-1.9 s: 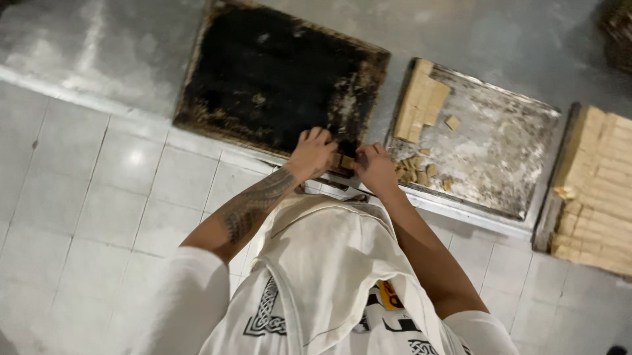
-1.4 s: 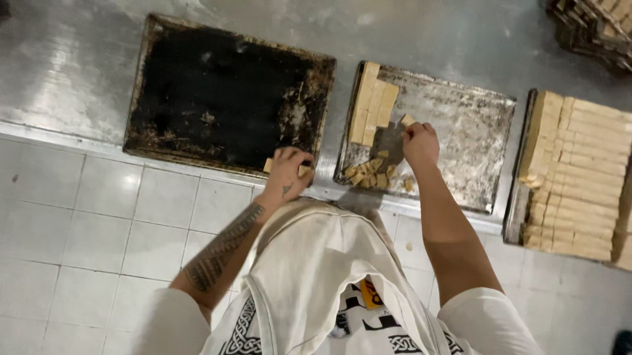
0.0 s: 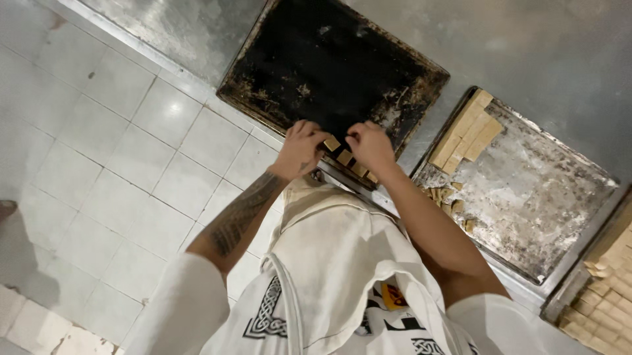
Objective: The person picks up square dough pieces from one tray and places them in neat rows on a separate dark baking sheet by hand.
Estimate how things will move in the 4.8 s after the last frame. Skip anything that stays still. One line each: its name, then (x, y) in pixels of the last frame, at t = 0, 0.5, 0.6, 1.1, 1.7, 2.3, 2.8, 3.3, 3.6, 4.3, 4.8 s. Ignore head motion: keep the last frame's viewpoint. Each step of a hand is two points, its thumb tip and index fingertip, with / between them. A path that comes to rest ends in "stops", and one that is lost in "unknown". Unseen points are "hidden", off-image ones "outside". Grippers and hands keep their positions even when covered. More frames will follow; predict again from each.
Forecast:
silver metal tray: (513, 185) (513, 185) (513, 185) (513, 185) (513, 185) (503, 194) (501, 189) (492, 184) (487, 180) (477, 174) (477, 174)
square dough piece: (332, 143) (325, 150) (325, 151) (317, 149) (309, 148) stops
left hand: (318, 152)/(328, 137) (316, 153)/(325, 143) (316, 153)/(325, 145) (353, 158)/(357, 142) (438, 174)/(445, 135) (439, 173)/(440, 131) (436, 170)/(449, 138) (331, 210)/(324, 185) (306, 224)/(298, 205) (299, 208)/(293, 190) (301, 173)/(296, 157)
right hand: (346, 140)/(349, 134) (404, 176)/(408, 170) (418, 182)/(422, 177) (462, 160)/(472, 152) (456, 125)/(465, 109) (454, 128)/(462, 114) (468, 95)/(470, 86) (456, 123)/(458, 135) (446, 134)/(453, 142) (440, 114)/(451, 118) (429, 112)/(447, 105)

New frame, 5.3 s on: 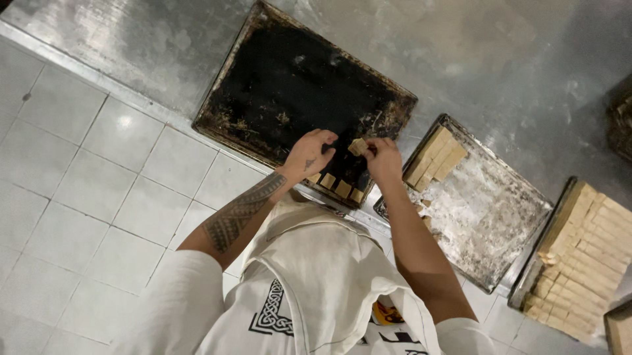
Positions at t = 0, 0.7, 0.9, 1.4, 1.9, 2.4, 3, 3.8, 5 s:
square dough piece: (359, 147) (322, 124) (311, 121) (310, 128) (344, 150) (334, 155) (321, 162) stops
square dough piece: (357, 148) (332, 121) (332, 121) (332, 121) (332, 121) (332, 121) (331, 119) (304, 128) (306, 152)
left hand: (334, 150)/(334, 138) (344, 153)/(344, 153) (340, 147)/(341, 149) (339, 146)/(345, 151) (329, 140)/(330, 138) (333, 138)/(334, 133) (322, 139)/(322, 137) (317, 143)/(319, 137) (320, 137)/(318, 130)
right hand: (363, 149)/(368, 141) (353, 154)/(359, 150) (346, 156)/(352, 155) (350, 155)/(352, 156) (364, 164)/(371, 165) (355, 157)/(363, 149) (355, 134)/(359, 131) (340, 156)/(345, 141) (343, 144)/(345, 143)

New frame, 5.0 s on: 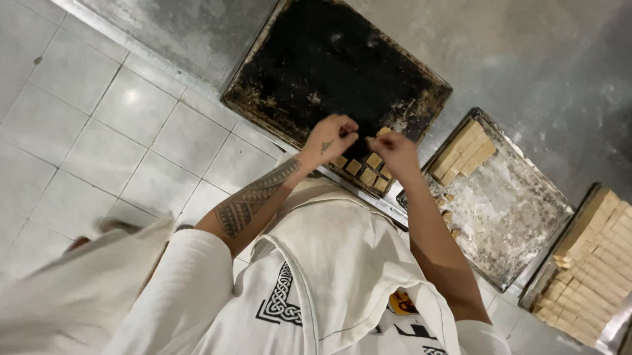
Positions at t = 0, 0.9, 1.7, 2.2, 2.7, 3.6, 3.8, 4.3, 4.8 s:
square dough piece: (371, 141) (351, 153) stops
square dough piece: (383, 132) (381, 129) (382, 137) (382, 137) (363, 142) (369, 172) (368, 174) (361, 168) (363, 166)
left hand: (355, 136)/(352, 129) (341, 147)/(347, 134) (331, 163)/(334, 152) (337, 156)/(341, 143) (342, 151)/(343, 141) (343, 155)/(355, 144) (348, 147)/(354, 140) (351, 157)/(350, 152) (342, 159)/(354, 148)
right hand: (374, 144)/(376, 143) (382, 138)/(388, 133) (354, 167)/(363, 160) (372, 156)/(381, 150) (372, 141)/(376, 141) (364, 176)/(371, 163) (366, 174)/(371, 161) stops

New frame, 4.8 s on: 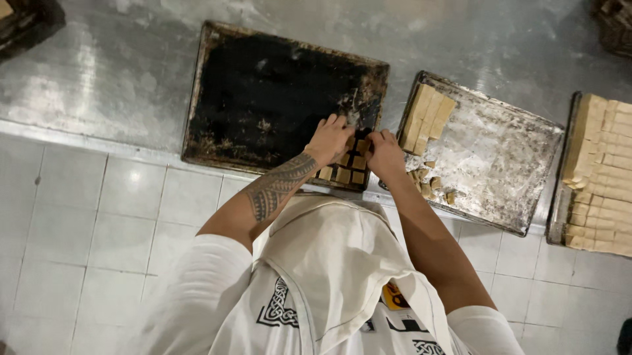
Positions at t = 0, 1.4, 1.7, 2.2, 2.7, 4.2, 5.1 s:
square dough piece: (362, 146) (438, 70) stops
square dough piece: (350, 143) (380, 75) stops
left hand: (342, 147)/(350, 133) (383, 111)/(380, 86) (394, 122)/(390, 92) (395, 127)/(387, 93) (391, 128)/(388, 94) (392, 133)/(395, 102) (398, 125)/(403, 94)
right hand: (366, 153)/(369, 136) (421, 69)/(423, 53) (402, 63)/(394, 55) (388, 83)/(374, 70) (384, 87)/(374, 77) (387, 90)/(380, 75) (441, 118)/(446, 93)

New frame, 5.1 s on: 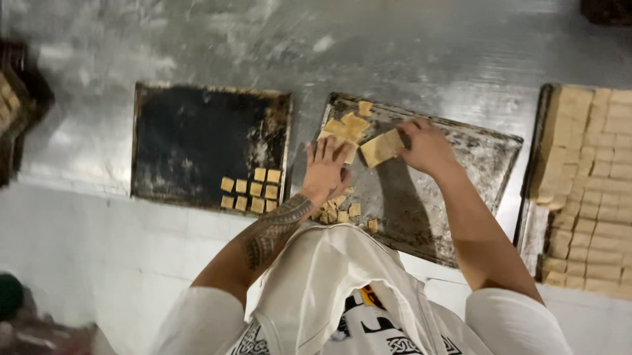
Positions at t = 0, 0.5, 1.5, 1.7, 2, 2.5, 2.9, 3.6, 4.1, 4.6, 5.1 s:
rectangular dough slab: (383, 148) (375, 159) (396, 181) (399, 167) stops
square dough piece: (364, 107) (364, 107) (364, 107) (364, 107) (378, 125) (372, 120) (360, 118) (272, 138) (203, 156) (217, 155) (228, 154)
left hand: (350, 172)/(348, 141) (363, 167)/(359, 150) (353, 211)/(355, 191) (335, 199)/(334, 187) (328, 198)/(325, 187) (330, 193)/(328, 184) (347, 159)/(341, 138) (325, 130)/(326, 128) (259, 145)/(253, 139) (259, 150)/(258, 137) (262, 152)/(268, 141)
right hand: (398, 155)/(400, 127) (378, 169)/(378, 141) (409, 194)/(409, 181) (391, 148)/(396, 142) (381, 125)/(388, 112) (387, 110)/(386, 103) (371, 123)/(373, 111) (337, 128)/(342, 129) (278, 139)/(286, 134) (285, 139)/(294, 136) (375, 155)/(382, 153)

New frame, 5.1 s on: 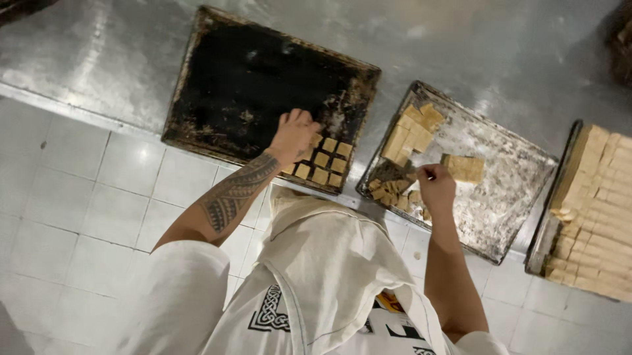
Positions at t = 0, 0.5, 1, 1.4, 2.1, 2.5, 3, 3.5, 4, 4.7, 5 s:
square dough piece: (316, 140) (343, 148) (375, 157) (375, 157) (375, 157) (375, 157) (375, 157) (375, 157) hidden hidden hidden
square dough piece: hidden hidden hidden hidden (376, 114) (335, 152) (343, 147) (344, 143) hidden hidden hidden
square dough piece: hidden hidden hidden hidden (481, 148) (444, 154) (405, 145) (394, 141) (383, 140) hidden hidden
left hand: (307, 140)/(316, 131) (333, 152)/(334, 135) (411, 138)/(425, 125) (401, 126)/(411, 113) (376, 115)/(372, 113) (335, 151)/(335, 148) (338, 148)/(340, 140) (346, 146)/(347, 132) (385, 137)/(388, 131) (402, 115)/(408, 108) (403, 113)/(409, 108)
right hand: (418, 168)/(423, 167) (433, 136)/(441, 128) (429, 133)/(436, 124) (412, 133)/(425, 120) (464, 142)/(469, 139) (436, 152)/(440, 149) (401, 142)/(407, 136) (391, 146)/(393, 132) (457, 131)/(460, 124) (420, 122)/(427, 115) (423, 122)/(426, 116)

